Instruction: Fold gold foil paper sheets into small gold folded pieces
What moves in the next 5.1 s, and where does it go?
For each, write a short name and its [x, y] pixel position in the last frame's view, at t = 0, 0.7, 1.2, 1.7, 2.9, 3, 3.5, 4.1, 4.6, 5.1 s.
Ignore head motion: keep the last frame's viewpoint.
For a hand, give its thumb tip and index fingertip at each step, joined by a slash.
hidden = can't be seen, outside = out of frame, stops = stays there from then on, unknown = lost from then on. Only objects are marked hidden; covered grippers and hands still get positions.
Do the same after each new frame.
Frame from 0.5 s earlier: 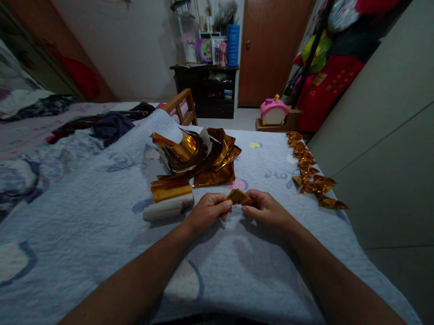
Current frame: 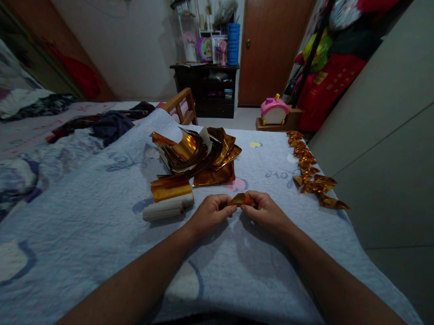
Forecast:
left hand: [238, 208]/[232, 214] [237, 210]/[230, 219] [236, 208]/[228, 217] [233, 204]/[227, 213] [233, 200]/[237, 195] [233, 199]/[236, 197] [232, 197]/[232, 201] [236, 202]/[234, 199] [234, 211]/[236, 200] [236, 208]/[237, 203]
right hand: [241, 209]/[242, 209] [243, 211]/[243, 212] [248, 204]/[253, 208] [260, 198]/[263, 201] [244, 203]/[246, 199] [244, 203]/[246, 201] [244, 203]/[241, 200] [243, 212]/[237, 200] [247, 210]/[244, 200] [247, 211]/[243, 204]

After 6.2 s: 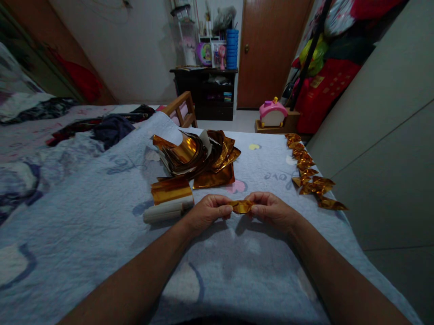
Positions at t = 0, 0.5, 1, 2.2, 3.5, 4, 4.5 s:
left hand: [236, 209]/[233, 215] [235, 209]/[233, 211] [236, 212]/[234, 213] [235, 210]/[234, 211] [235, 209]/[233, 204] [236, 209]/[239, 202] [236, 209]/[237, 199]

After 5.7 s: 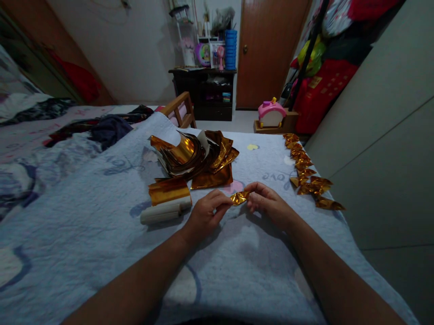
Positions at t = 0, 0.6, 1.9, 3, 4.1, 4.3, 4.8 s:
small folded gold foil piece: [238, 198] [242, 200] [308, 197] stops
gold foil sheet with white back: [170, 190] [170, 190] [170, 190] [170, 190] [177, 198] [180, 202] [179, 203]
left hand: [229, 205]/[233, 206] [230, 209]/[239, 204] [229, 210]/[237, 207] [211, 210]/[220, 208] [180, 209]/[182, 186] [188, 212]/[186, 188] [184, 210]/[192, 200]
right hand: [247, 196]/[245, 194] [249, 198]/[250, 199] [318, 178]/[315, 180] [249, 196]/[246, 195] stops

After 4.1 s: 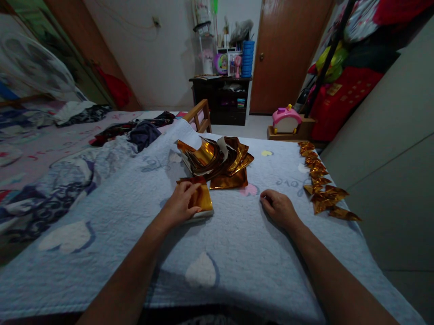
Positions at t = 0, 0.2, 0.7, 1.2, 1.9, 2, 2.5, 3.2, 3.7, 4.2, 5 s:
gold foil sheet with white back: [198, 196] [199, 200] [199, 200] [193, 196] [192, 191] [192, 190] [194, 191] [192, 185] [204, 185] [259, 209] [252, 193]
left hand: [200, 205]/[203, 185] [206, 209]/[205, 188] [203, 206]/[210, 198] [195, 203]/[181, 184] [186, 187]/[179, 184] [185, 186]/[179, 186] [188, 186]/[182, 184] [177, 180]/[178, 182] [185, 175]/[184, 175] [246, 192]/[242, 193] [239, 186]/[234, 188]
right hand: [263, 199]/[260, 199] [263, 199]/[260, 200] [263, 199]/[261, 200] [263, 200]/[260, 200] [263, 200]/[260, 200] [263, 200]/[260, 200] [263, 200]/[260, 200] [264, 200]/[260, 200] [261, 197]/[261, 203] [267, 191]/[257, 197] [265, 197]/[263, 194]

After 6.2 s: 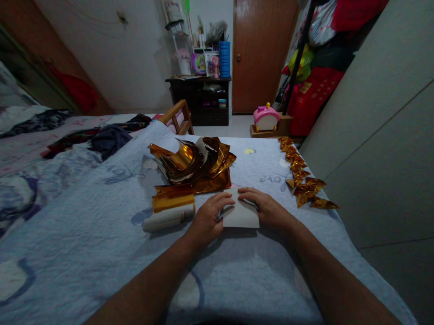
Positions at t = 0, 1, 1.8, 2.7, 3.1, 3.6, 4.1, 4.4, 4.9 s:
left hand: [227, 218]/[237, 205] [232, 216]/[233, 218] [226, 211]/[227, 204] [228, 220]/[239, 217] [238, 222]/[240, 221] [237, 223]/[241, 223] [236, 224]/[239, 225] [234, 216]/[235, 220] [231, 211]/[233, 204]
right hand: [244, 214]/[236, 201] [249, 214]/[247, 217] [248, 209]/[245, 195] [249, 208]/[247, 200] [249, 206]/[246, 200] [249, 206]/[246, 200] stops

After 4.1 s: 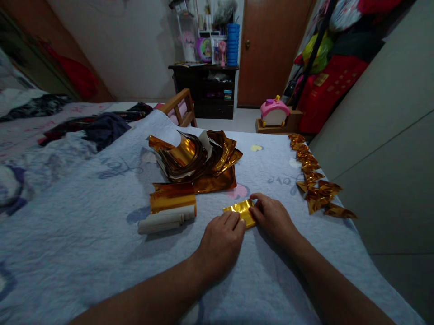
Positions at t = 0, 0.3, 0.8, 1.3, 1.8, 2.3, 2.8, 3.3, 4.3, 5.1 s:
left hand: [241, 229]/[244, 230] [238, 220]/[239, 224] [235, 213]/[237, 206] [233, 211]/[235, 207] [234, 212]/[235, 213] [237, 216]/[241, 216] [243, 209]/[241, 207] [242, 206]/[242, 208] [237, 202]/[237, 207] [229, 205]/[234, 201]
right hand: [253, 208]/[248, 200] [253, 208]/[248, 201] [253, 207]/[248, 200] [253, 207]/[248, 201] [251, 209]/[248, 202] [251, 211]/[248, 206] [250, 207]/[254, 208] [249, 206]/[251, 210] [250, 204]/[251, 209] [251, 206]/[250, 206]

